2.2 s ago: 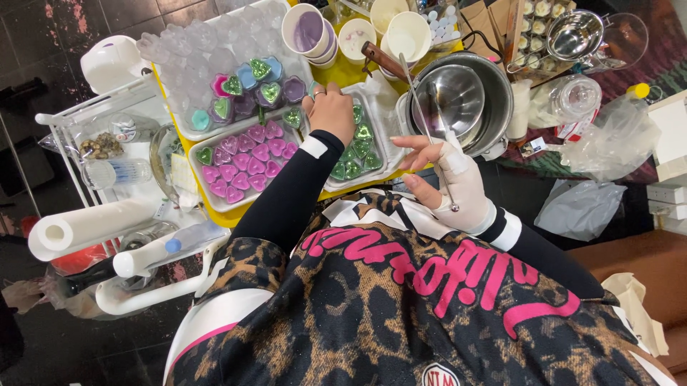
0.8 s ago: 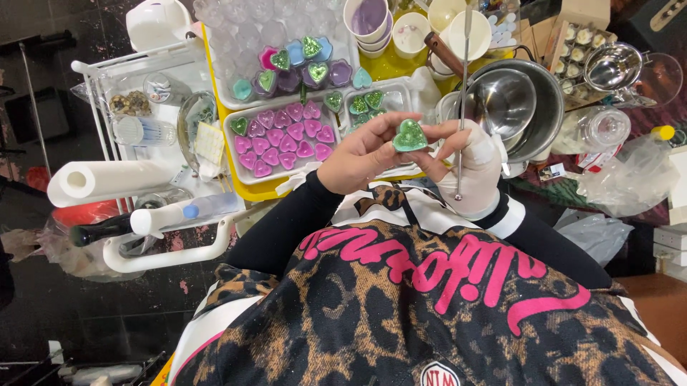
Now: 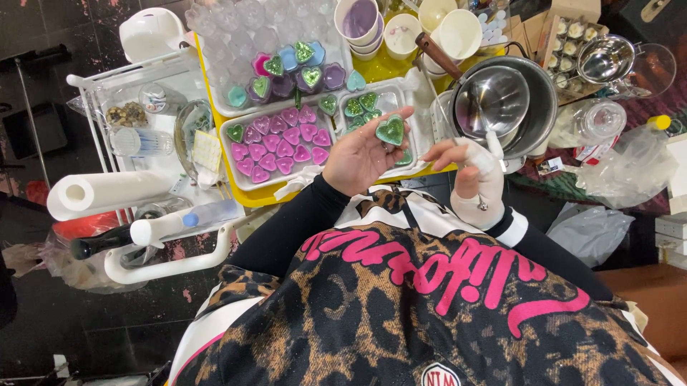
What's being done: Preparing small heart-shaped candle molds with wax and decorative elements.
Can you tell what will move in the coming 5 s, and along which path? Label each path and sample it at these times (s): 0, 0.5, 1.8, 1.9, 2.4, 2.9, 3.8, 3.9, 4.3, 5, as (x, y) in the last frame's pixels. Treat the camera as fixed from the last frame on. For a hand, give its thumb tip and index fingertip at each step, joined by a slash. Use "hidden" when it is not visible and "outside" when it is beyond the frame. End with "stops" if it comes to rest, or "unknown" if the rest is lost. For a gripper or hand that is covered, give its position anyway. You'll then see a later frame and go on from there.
thin metal stirring rod with ball end: (453, 135) (446, 146) (442, 151) (427, 154) (432, 151) (430, 143) (457, 116) (464, 125) (467, 153) (447, 149)
green glitter heart candle: (391, 131) (393, 134) (395, 132) (393, 132) (388, 133) (384, 133) (402, 131) (409, 133) (417, 130) (417, 133)
left hand: (374, 117)/(408, 111) (374, 121)/(408, 116) (376, 123)/(408, 114) (375, 122)/(407, 113) (369, 124)/(402, 113) (364, 126)/(396, 113) (385, 135)/(400, 110) (391, 135)/(407, 112) (404, 131)/(415, 109) (407, 136)/(414, 105)
right hand: (465, 174)/(435, 169) (448, 174)/(430, 178) (437, 172)/(431, 178) (426, 172)/(424, 179) (424, 171)/(418, 176) (427, 168)/(421, 173) (491, 143)/(457, 155) (494, 150)/(459, 160) (482, 164)/(454, 171) (457, 165)/(445, 176)

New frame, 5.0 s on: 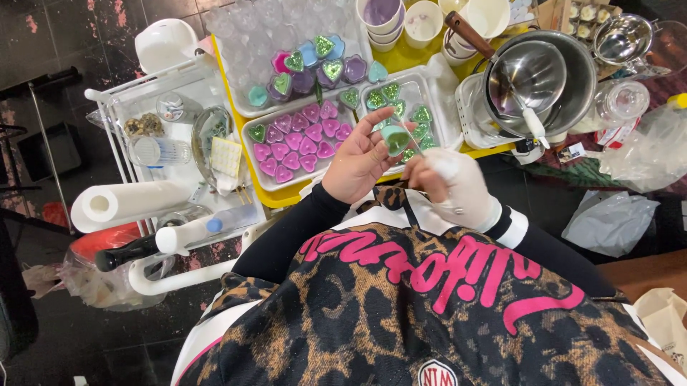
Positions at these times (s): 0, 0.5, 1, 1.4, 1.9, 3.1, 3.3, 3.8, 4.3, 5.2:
thin metal stirring rod with ball end: (422, 157) (424, 162) (429, 172) (449, 135) (429, 124) (427, 75) (423, 71) (427, 70) (434, 90) (412, 61)
pale teal heart candle: hidden hidden hidden hidden hidden (391, 135) (391, 135) (391, 135) (380, 126) (356, 134)
left hand: (385, 143)/(392, 112) (389, 145)/(394, 113) (377, 130)/(398, 120) (367, 119)/(399, 140) (368, 122)/(400, 144) (346, 140)/(366, 140) (347, 146)/(364, 142) (356, 144)/(367, 139) (387, 144)/(367, 113) (368, 141)/(347, 130)
right hand: (429, 173)/(423, 182) (421, 176)/(418, 180) (422, 179)/(420, 183) (425, 170)/(441, 160) (394, 180)/(415, 161) (432, 102)/(425, 99) (430, 103)/(424, 101) (426, 96)/(423, 98) (426, 130)/(425, 126) (398, 104)/(401, 91)

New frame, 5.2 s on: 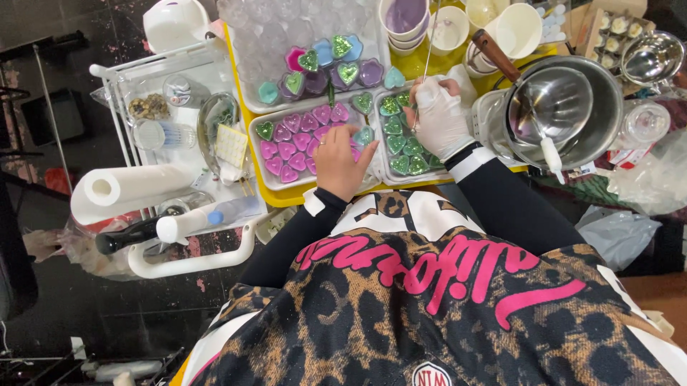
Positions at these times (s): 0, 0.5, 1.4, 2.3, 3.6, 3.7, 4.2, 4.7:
thin metal stirring rod with ball end: (426, 66) (417, 65) (418, 65) (464, 97) (462, 89) (458, 89) (456, 91) (504, 154)
pale teal heart candle: (364, 136) (349, 144) (347, 144) hidden (417, 99) stops
green glitter heart candle: hidden hidden hidden hidden hidden hidden (438, 151) (409, 138)
left hand: (375, 144)/(354, 131) (362, 153)/(342, 139) (363, 154)/(343, 140) (408, 110)/(404, 84) (408, 119)/(415, 109) (408, 131)/(422, 121) (404, 139)/(423, 120) (397, 137)/(419, 119)
right hand: (408, 109)/(412, 96) (400, 112)/(404, 93) (403, 114)/(404, 85) (432, 160)/(442, 130) (429, 155)/(439, 126) (427, 153)/(437, 125) (413, 163)/(436, 134) (518, 192)/(470, 181)

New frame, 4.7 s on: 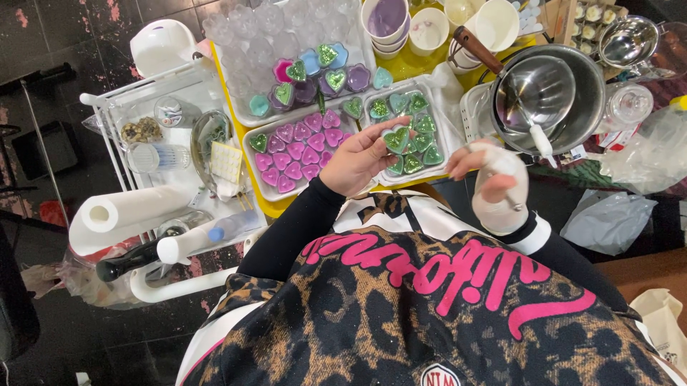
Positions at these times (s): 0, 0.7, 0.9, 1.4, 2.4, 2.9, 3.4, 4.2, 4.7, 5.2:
thin metal stirring rod with ball end: (487, 148) (432, 167) (433, 170) (432, 176) (442, 157) (479, 155) (459, 169) (457, 168) (454, 168) (478, 146)
left hand: (384, 139)/(405, 120) (385, 139)/(407, 123) (387, 140)/(408, 122) (389, 140)/(412, 120) (386, 135)/(408, 116) (396, 148)/(407, 112) (402, 151)/(395, 121) (400, 149)/(399, 120) (400, 151)/(397, 121) (405, 156)/(406, 118)
right hand: (502, 184)/(458, 178) (439, 200)/(432, 188) (435, 203)/(431, 190) (417, 202)/(426, 189) (429, 179)/(431, 176) (491, 172)/(460, 169) (477, 187)/(446, 183) (471, 182)/(444, 182) (465, 184)/(442, 183) (491, 165)/(459, 162)

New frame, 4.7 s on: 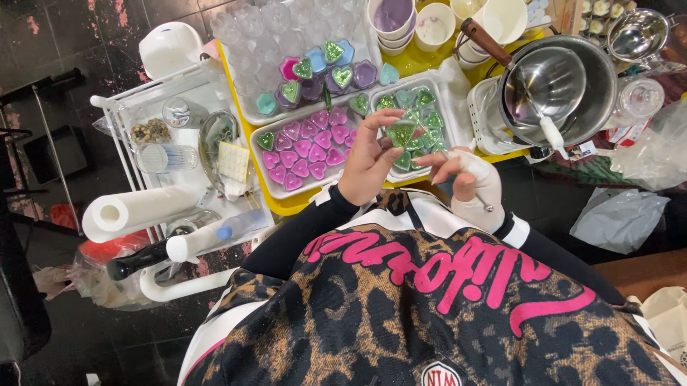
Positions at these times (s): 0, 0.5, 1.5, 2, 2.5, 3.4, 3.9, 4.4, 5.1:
thin metal stirring rod with ball end: (453, 166) (477, 144) (447, 170) (471, 150) (475, 148) (453, 139) (445, 128) (432, 124) (429, 125)
green glitter heart candle: (400, 132) (397, 138) (396, 135) (394, 125) (396, 120) (380, 104) (387, 96) (400, 88) (406, 91)
left hand: (400, 151)/(396, 121) (405, 155)/(405, 118) (412, 147)/(386, 127) (411, 141)/(396, 114) (405, 142)/(391, 95) (385, 100)/(386, 77) (391, 96)/(394, 78) (401, 98)/(394, 68) (401, 102)/(397, 64)
right hand: (464, 182)/(442, 181) (490, 163)/(459, 160) (455, 179)/(433, 179) (468, 161)/(444, 164) (473, 157)/(445, 164) (457, 147)/(435, 153) (449, 137)/(428, 144) (424, 133)/(418, 135) (418, 139)/(417, 138)

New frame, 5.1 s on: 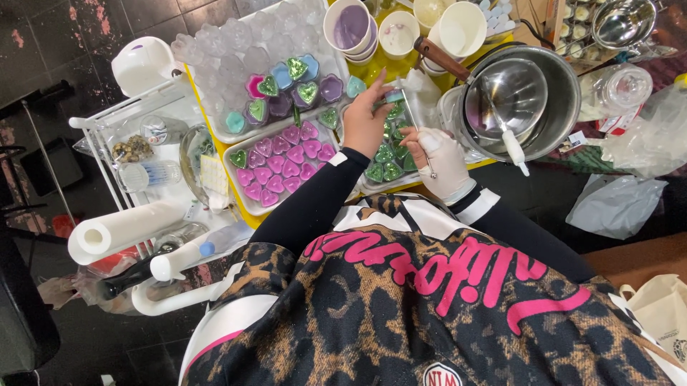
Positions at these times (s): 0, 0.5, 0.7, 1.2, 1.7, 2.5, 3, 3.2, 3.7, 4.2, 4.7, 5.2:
left hand: (389, 106)/(382, 70) (389, 106)/(385, 72) (391, 106)/(387, 73) (389, 106)/(386, 75) (390, 104)/(396, 86) (393, 105)/(398, 95) (392, 106)/(397, 99) (392, 107)/(396, 99) (392, 112)/(397, 105) (395, 111)/(401, 105) (396, 115)/(399, 108) (397, 116)/(398, 96)

